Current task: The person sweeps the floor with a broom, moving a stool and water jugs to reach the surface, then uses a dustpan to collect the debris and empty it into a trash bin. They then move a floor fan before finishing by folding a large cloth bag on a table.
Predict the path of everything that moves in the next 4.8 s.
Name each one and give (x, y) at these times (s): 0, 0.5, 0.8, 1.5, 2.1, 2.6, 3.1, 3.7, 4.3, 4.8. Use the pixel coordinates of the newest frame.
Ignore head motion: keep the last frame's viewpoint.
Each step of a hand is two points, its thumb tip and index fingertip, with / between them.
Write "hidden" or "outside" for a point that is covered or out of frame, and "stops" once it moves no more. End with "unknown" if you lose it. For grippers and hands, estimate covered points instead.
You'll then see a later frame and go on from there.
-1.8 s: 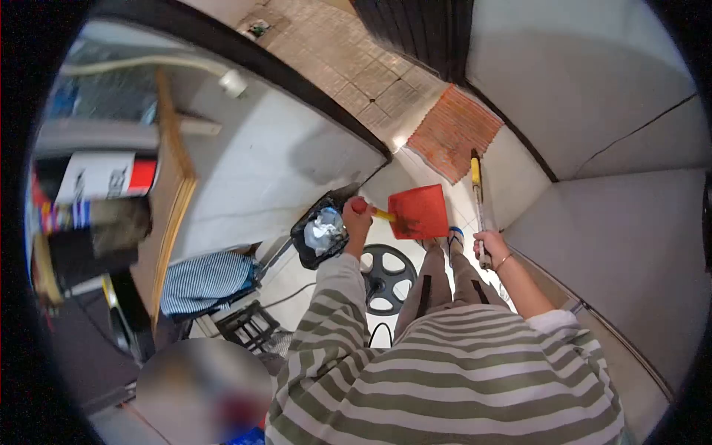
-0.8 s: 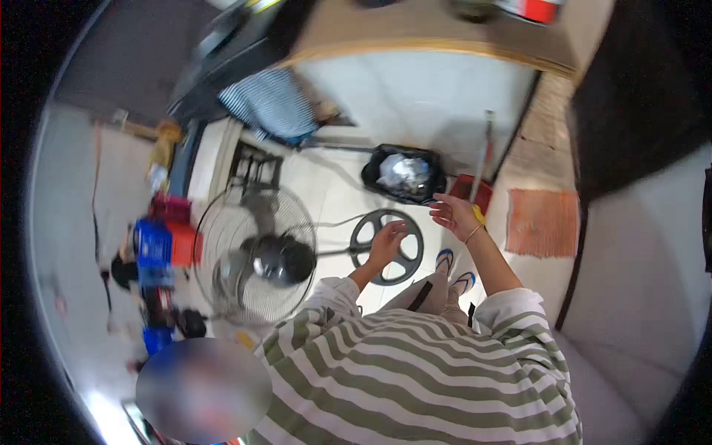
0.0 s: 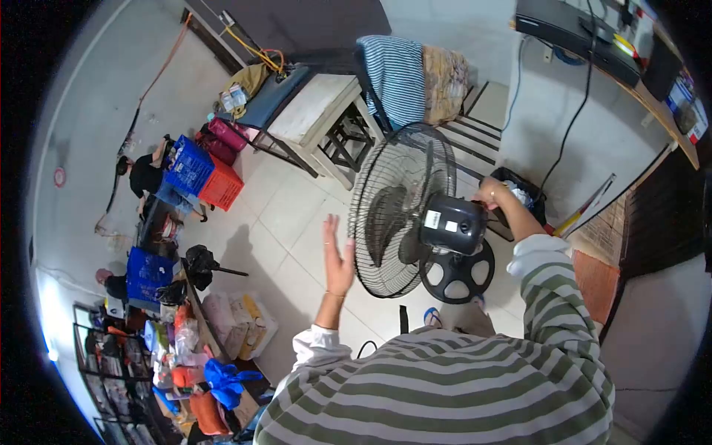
black pedestal fan: (436, 222) (446, 228) (459, 242) (458, 246) (453, 245) (452, 246) (452, 244) (443, 239) (449, 233) (455, 243)
left hand: (351, 241)/(337, 220) (370, 252)/(350, 228) (393, 287)/(371, 257) (398, 294)/(374, 266) (400, 295)/(375, 266) (401, 294)/(375, 267) (403, 297)/(376, 268) (399, 294)/(376, 264) (401, 297)/(374, 261) (373, 311)/(354, 289)
right hand: (475, 197)/(482, 200) (479, 201)/(483, 205) (495, 212)/(502, 218) (491, 212)/(496, 212) (493, 211)/(489, 214) (489, 211)/(490, 216) (487, 208)/(492, 214) (525, 264)/(522, 266) (538, 322)/(534, 326) (502, 350)/(506, 350)

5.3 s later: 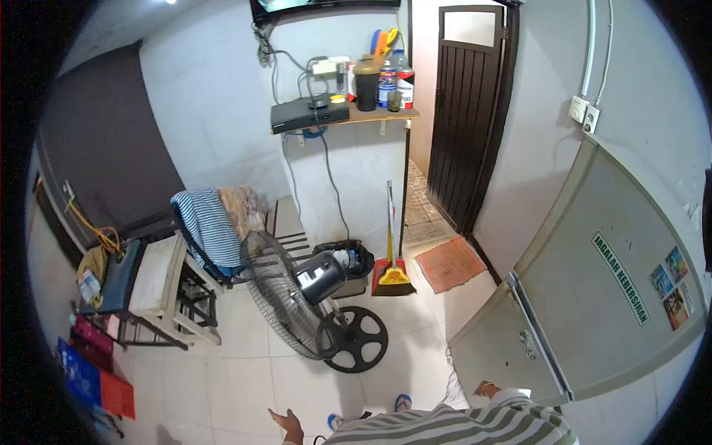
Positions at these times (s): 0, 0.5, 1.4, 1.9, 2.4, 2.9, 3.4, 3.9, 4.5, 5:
left hand: (290, 413)/(268, 410) outside outside/(164, 442) (104, 383)/(107, 384) (85, 342)/(88, 343) (74, 297)/(76, 298) (82, 290)/(84, 288) stops
right hand: (472, 395)/(479, 394) (371, 433)/(380, 429) (191, 358)/(195, 358) (158, 358)/(160, 361) (101, 289)/(103, 291) (92, 277)/(94, 276) (95, 272)/(96, 270) (84, 277)/(85, 275) (86, 281)/(88, 279) (86, 282)/(87, 281)

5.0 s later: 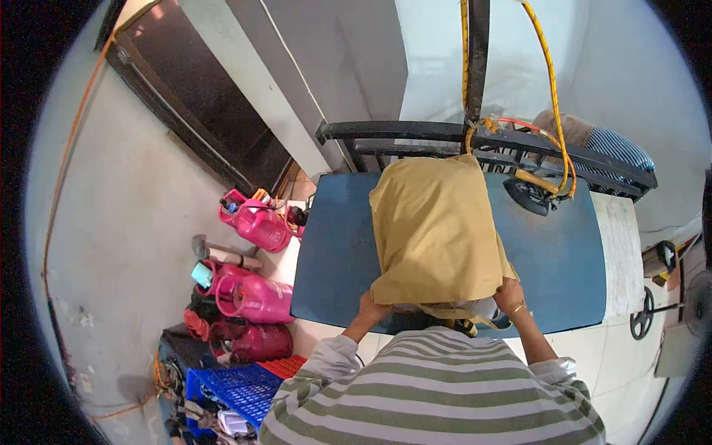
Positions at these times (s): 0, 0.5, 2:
left hand: (394, 300)/(388, 288) (380, 291)/(375, 278) (407, 302)/(411, 293)
right hand: (497, 289)/(499, 285) (481, 305)/(486, 300) (512, 283)/(514, 282)

